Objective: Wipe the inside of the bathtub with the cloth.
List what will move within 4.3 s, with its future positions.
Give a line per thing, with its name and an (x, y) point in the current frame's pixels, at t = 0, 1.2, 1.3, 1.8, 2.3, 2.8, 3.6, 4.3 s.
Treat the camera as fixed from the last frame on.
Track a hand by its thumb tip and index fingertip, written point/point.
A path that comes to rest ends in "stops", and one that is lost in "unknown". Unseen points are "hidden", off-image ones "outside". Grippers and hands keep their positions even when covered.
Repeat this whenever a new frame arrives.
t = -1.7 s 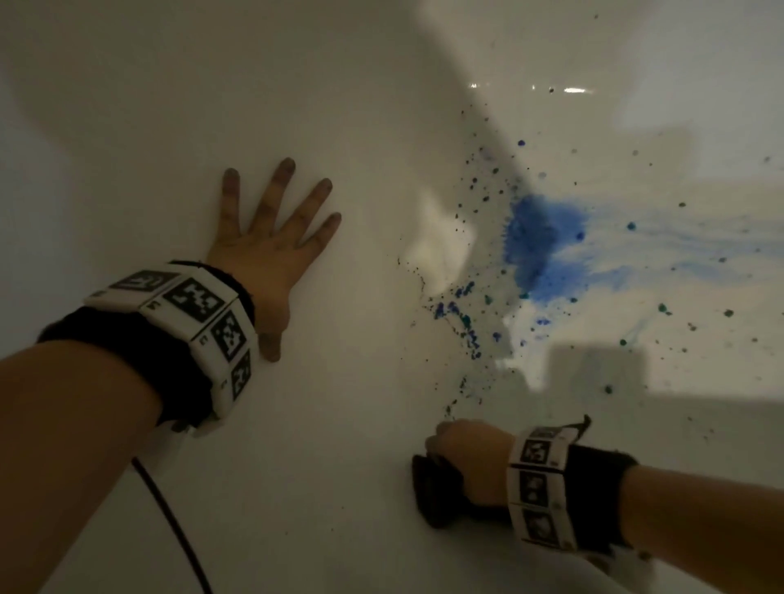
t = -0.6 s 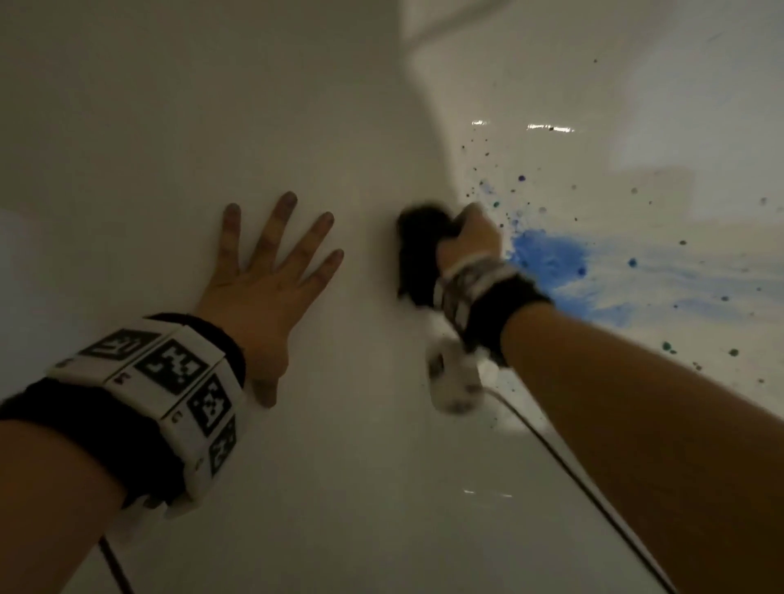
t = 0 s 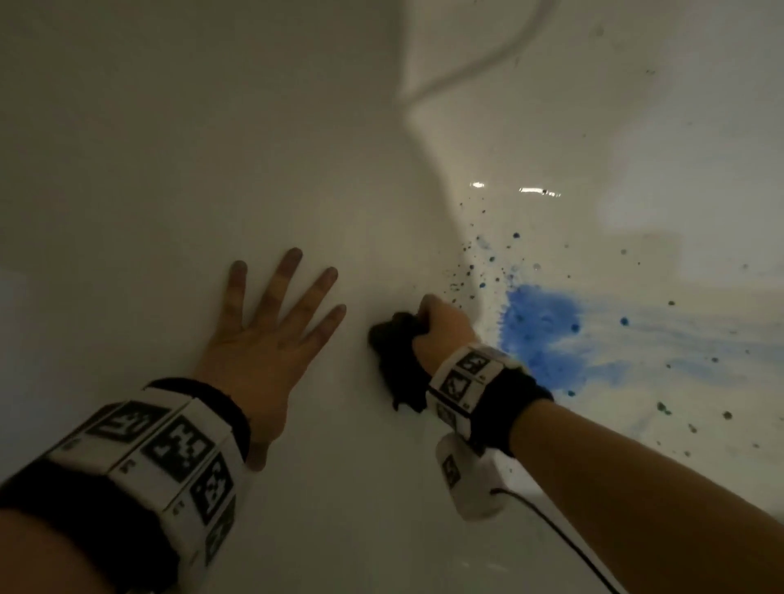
dark cleaning cloth: (402, 358) (437, 246) (439, 213) (406, 31) (473, 123) (489, 48) (416, 65) (437, 373)
left hand: (252, 459)/(340, 298) (356, 273)/(364, 177) (356, 270)/(364, 177) (356, 270)/(367, 183) (357, 285)/(366, 181) (357, 287)/(367, 184) (362, 269)/(375, 182) (354, 319)/(373, 229)
right hand: (417, 325)/(416, 320) (446, 240)/(422, 214) (441, 218)/(424, 183) (406, 77)/(368, 22) (492, 133)/(479, 105) (489, 88)/(464, 31) (442, 133)/(416, 69) (432, 391)/(431, 372)

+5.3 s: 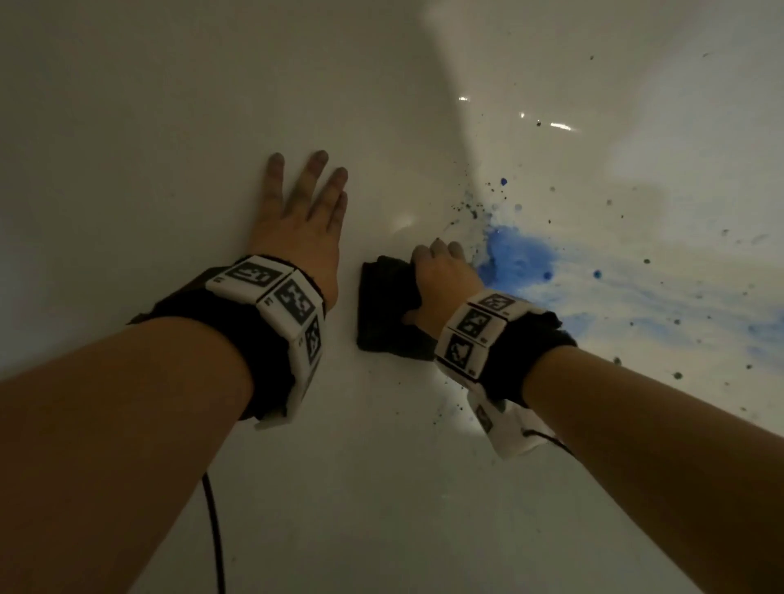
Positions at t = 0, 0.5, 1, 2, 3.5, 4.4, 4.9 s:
dark cleaning cloth: (394, 309) (418, 520) (414, 484) (364, 430) (552, 32) outside (524, 123)
left hand: (314, 286)/(339, 187) (314, 392)/(344, 301) (331, 397)/(350, 300) (328, 359)/(351, 268) (383, 300)/(386, 217) (377, 286)/(374, 237) (373, 308)/(372, 247)
right hand: (404, 313)/(413, 262) (430, 507)/(404, 456) (441, 493)/(399, 461) (365, 428)/(357, 390) (563, 50)/outside outside (563, 146)/(530, 113)

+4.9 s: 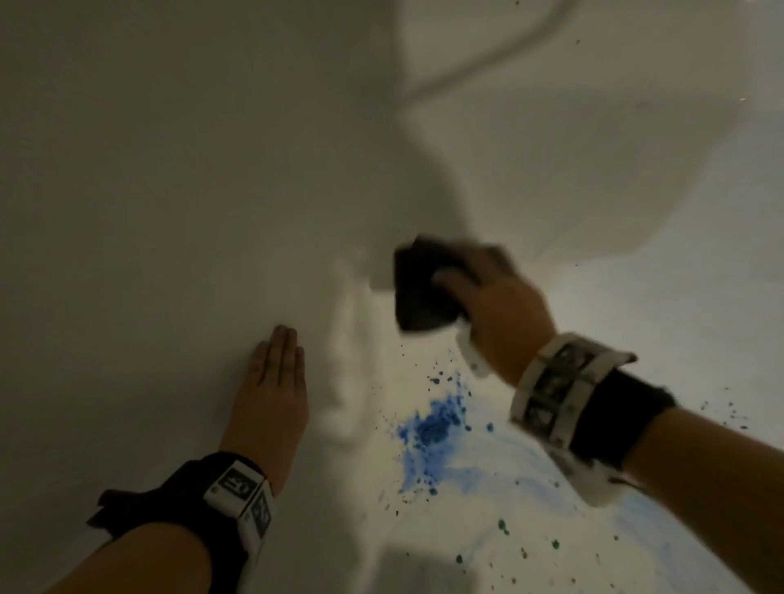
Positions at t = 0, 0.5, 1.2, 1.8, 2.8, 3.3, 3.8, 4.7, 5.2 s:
dark cleaning cloth: (431, 284) (413, 333) (371, 346) (357, 401) (425, 528) outside (387, 527) outside outside
left hand: (255, 435)/(271, 365) (289, 378)/(293, 326) (289, 382)/(299, 335) (293, 387)/(302, 334) (276, 414)/(299, 344) (226, 472)/(279, 374) (228, 462)/(291, 373) unknown
right hand: (462, 312)/(437, 278) (421, 339)/(410, 320) (378, 356)/(364, 340) (377, 401)/(358, 383) (407, 556)/(400, 555) outside (389, 521)/(391, 481) outside outside

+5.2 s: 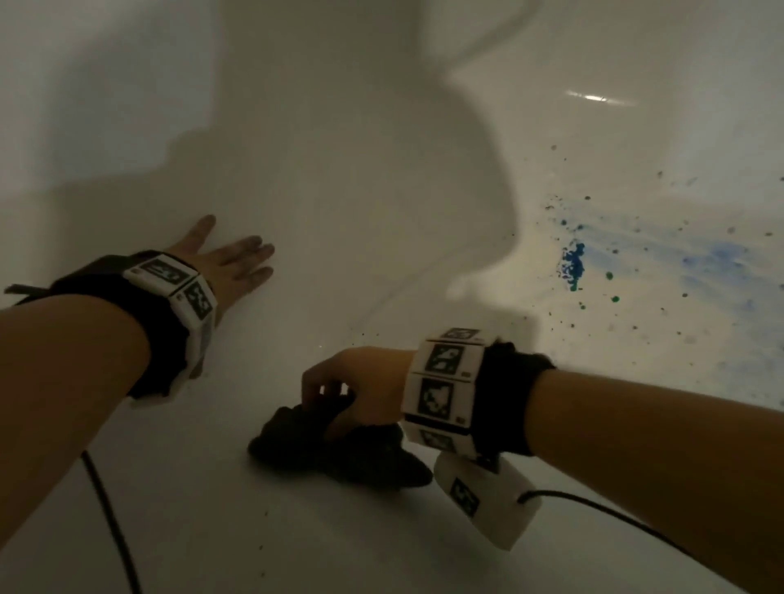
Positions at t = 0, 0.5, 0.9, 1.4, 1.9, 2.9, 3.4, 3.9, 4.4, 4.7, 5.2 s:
dark cleaning cloth: (337, 447) (387, 289) (531, 298) (401, 369) (531, 466) (510, 277) (510, 253) (544, 77) (562, 188) (588, 263) (501, 200)
left hand: (196, 347)/(262, 260) (225, 342)/(293, 267) (219, 358)/(292, 267) (223, 378)/(294, 265) (450, 326)/(448, 232) (452, 260)/(475, 234) (552, 289)/(521, 231) (544, 97)/(545, 34) (542, 232)/(570, 192) (545, 296)/(591, 263) (502, 232)/(514, 187)
right hand: (316, 430)/(301, 408) (391, 293)/(395, 264) (518, 280)/(530, 267) (401, 357)/(397, 336) (539, 437)/(512, 422) (505, 262)/(513, 250) (644, 343)/(671, 245) (645, 326)/(659, 241) (646, 313)/(658, 233) (653, 325)/(660, 241) (651, 317)/(659, 238)

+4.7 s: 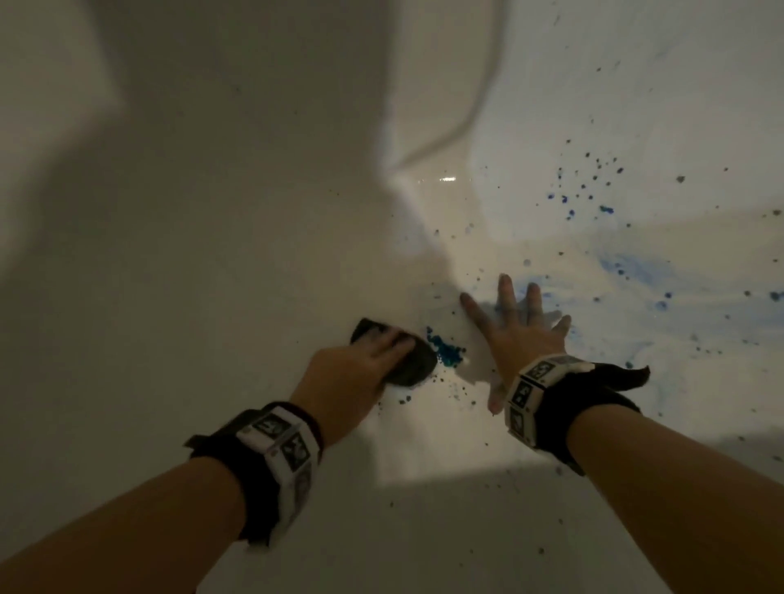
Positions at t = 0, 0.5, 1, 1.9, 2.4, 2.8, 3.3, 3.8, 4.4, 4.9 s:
dark cleaning cloth: (396, 353) (287, 314) (269, 353) (191, 205) (332, 162) (422, 344) outside outside (502, 127) outside
left hand: (364, 409)/(397, 353) (303, 346)/(297, 294) (275, 393)/(264, 332) (208, 225)/(125, 180) (366, 199)/(331, 141) (427, 393)/(441, 327) outside (495, 2)/(518, 16) (457, 159)/(518, 119) outside
right hand: (492, 388)/(466, 295) (488, 380)/(465, 292) (490, 377)/(465, 292) (479, 383)/(466, 295) (470, 381)/(465, 286) (486, 389)/(468, 297) (512, 367)/(532, 271) (516, 362)/(532, 267) (518, 364)/(534, 269) (516, 359)/(532, 262)

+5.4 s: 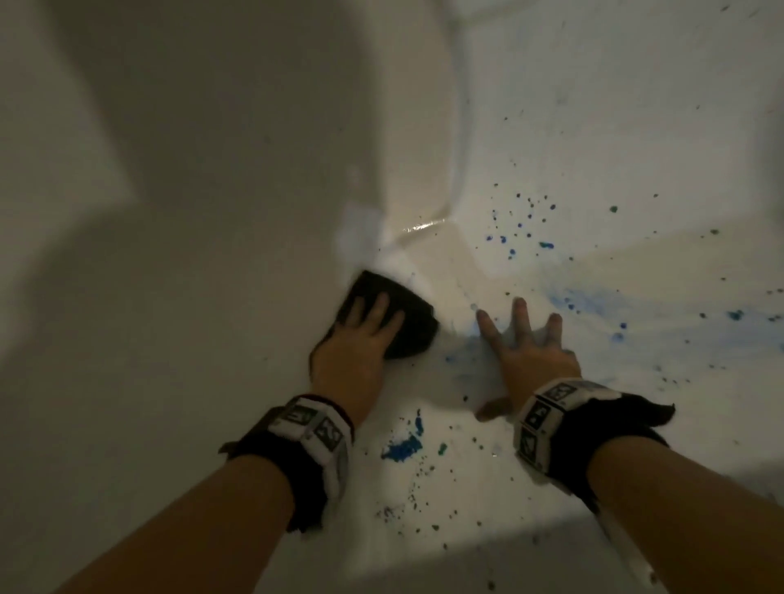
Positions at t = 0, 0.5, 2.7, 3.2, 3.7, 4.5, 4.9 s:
dark cleaning cloth: (383, 318) (222, 262) (389, 475) outside (392, 433) (447, 572) outside
left hand: (374, 344)/(402, 298) (226, 308)/(227, 253) (232, 557)/(270, 459) (233, 544)/(271, 458) (235, 540)/(272, 459) (251, 552)/(272, 462) (264, 549)/(272, 457)
right hand: (474, 420)/(478, 312) (470, 422)/(476, 313) (390, 488)/(370, 451) outside/(240, 574) (377, 424)/(359, 403) (412, 559)/(385, 512) outside/(403, 585)

